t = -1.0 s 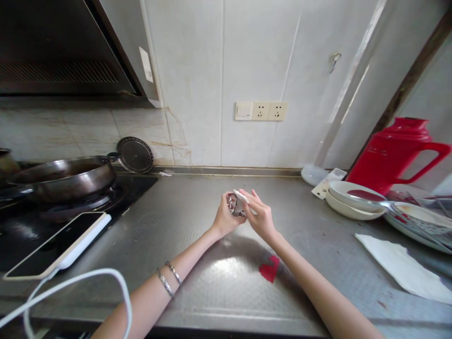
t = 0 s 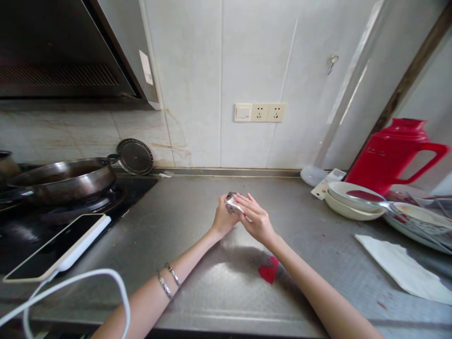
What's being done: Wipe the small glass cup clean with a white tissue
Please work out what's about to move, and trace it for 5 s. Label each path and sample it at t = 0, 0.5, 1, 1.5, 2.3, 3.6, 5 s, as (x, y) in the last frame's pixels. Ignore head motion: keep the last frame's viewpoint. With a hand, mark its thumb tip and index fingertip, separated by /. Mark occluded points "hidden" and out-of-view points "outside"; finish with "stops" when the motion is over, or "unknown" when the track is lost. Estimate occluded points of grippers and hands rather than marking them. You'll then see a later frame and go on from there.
small folded white tissue: (233, 206) (229, 209) (227, 212) (238, 206) (241, 190) (242, 198) (234, 204)
left hand: (246, 213)/(232, 197) (240, 207)/(227, 198) (239, 207)/(228, 198) (243, 206)/(230, 198) (242, 200)/(244, 200) (246, 219)/(237, 199) (246, 218)/(238, 201)
right hand: (241, 212)/(230, 204) (236, 218)/(225, 209) (235, 221)/(224, 211) (242, 213)/(233, 204) (234, 215)/(235, 191) (245, 204)/(237, 196) (241, 212)/(230, 203)

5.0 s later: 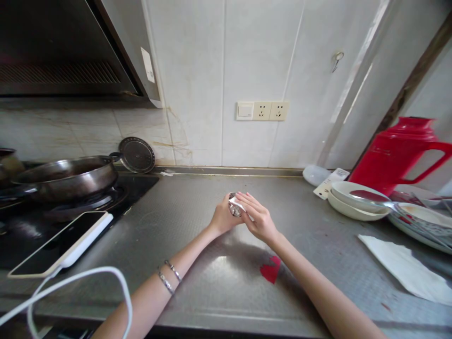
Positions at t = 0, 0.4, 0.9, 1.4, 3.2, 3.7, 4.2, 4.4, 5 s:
left hand: (248, 217)/(240, 200) (246, 211)/(238, 201) (244, 210)/(240, 203) (247, 206)/(240, 198) (246, 216)/(236, 196) (245, 218)/(234, 194) unknown
right hand: (242, 211)/(232, 201) (245, 209)/(236, 199) (244, 214)/(233, 204) (247, 207)/(239, 198) (233, 220)/(233, 197) (244, 207)/(235, 195) (242, 208)/(232, 197) (244, 209)/(235, 197) (240, 214)/(229, 203)

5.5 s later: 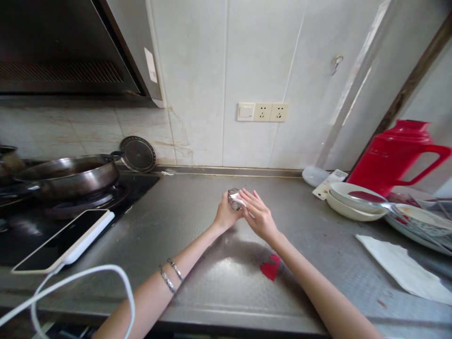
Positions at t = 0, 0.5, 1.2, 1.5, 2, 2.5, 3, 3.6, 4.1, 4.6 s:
small folded white tissue: (238, 199) (240, 197) (231, 202) (236, 205) (242, 191) (250, 186) (242, 192) (250, 192) (246, 196) (256, 188)
right hand: (244, 208)/(235, 197) (246, 207)/(237, 197) (238, 212)/(227, 203) (244, 213)/(233, 204) (246, 204)/(242, 189) (248, 199)/(244, 187) (246, 199)/(240, 193) (250, 200)/(242, 195) (247, 203)/(238, 198) (257, 194)/(250, 197)

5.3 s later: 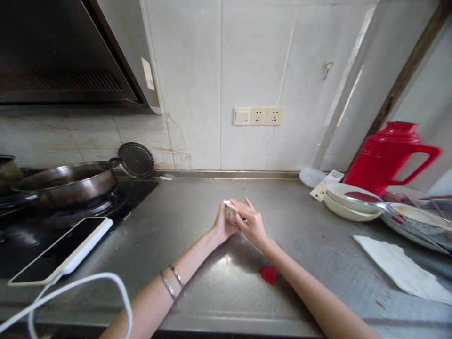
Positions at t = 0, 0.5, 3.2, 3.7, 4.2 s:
small clear glass cup: (232, 216) (231, 209) hidden (235, 211) (230, 206)
small folded white tissue: (230, 204) (227, 215) (229, 211) (228, 218) (229, 215)
right hand: (234, 213)/(225, 206) (235, 225)/(225, 216) (238, 219)/(228, 212) (234, 226)/(225, 219) (237, 225)/(228, 218)

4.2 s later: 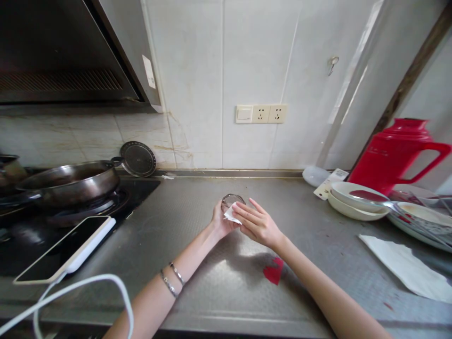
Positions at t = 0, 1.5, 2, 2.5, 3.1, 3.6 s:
small folded white tissue: (232, 215) (232, 212) (226, 215) (231, 209) (247, 201) (251, 198)
left hand: (229, 200)/(238, 204) (228, 200)/(237, 205) (228, 201)/(236, 206) (227, 201)/(237, 205) (228, 198)/(244, 206) (238, 198)/(243, 204)
right hand: (241, 225)/(231, 217) (241, 222)/(229, 213) (234, 225)/(222, 216) (241, 219)/(230, 211) (249, 205)/(245, 211) (254, 199)/(252, 201)

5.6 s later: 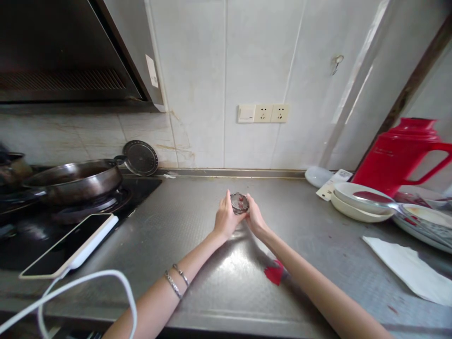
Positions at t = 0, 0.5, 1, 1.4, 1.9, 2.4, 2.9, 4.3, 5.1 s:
small clear glass cup: (239, 203) (245, 201) (243, 207) (236, 205) (247, 207) (242, 204) (249, 204) (247, 202) (235, 200)
left hand: (246, 212)/(230, 189) (248, 213)/(235, 189) (251, 222)/(241, 200) (247, 215)/(233, 199) (251, 220)/(238, 194) (249, 216)/(239, 197) (252, 220)/(244, 195) (251, 215)/(239, 194) (246, 209)/(229, 193)

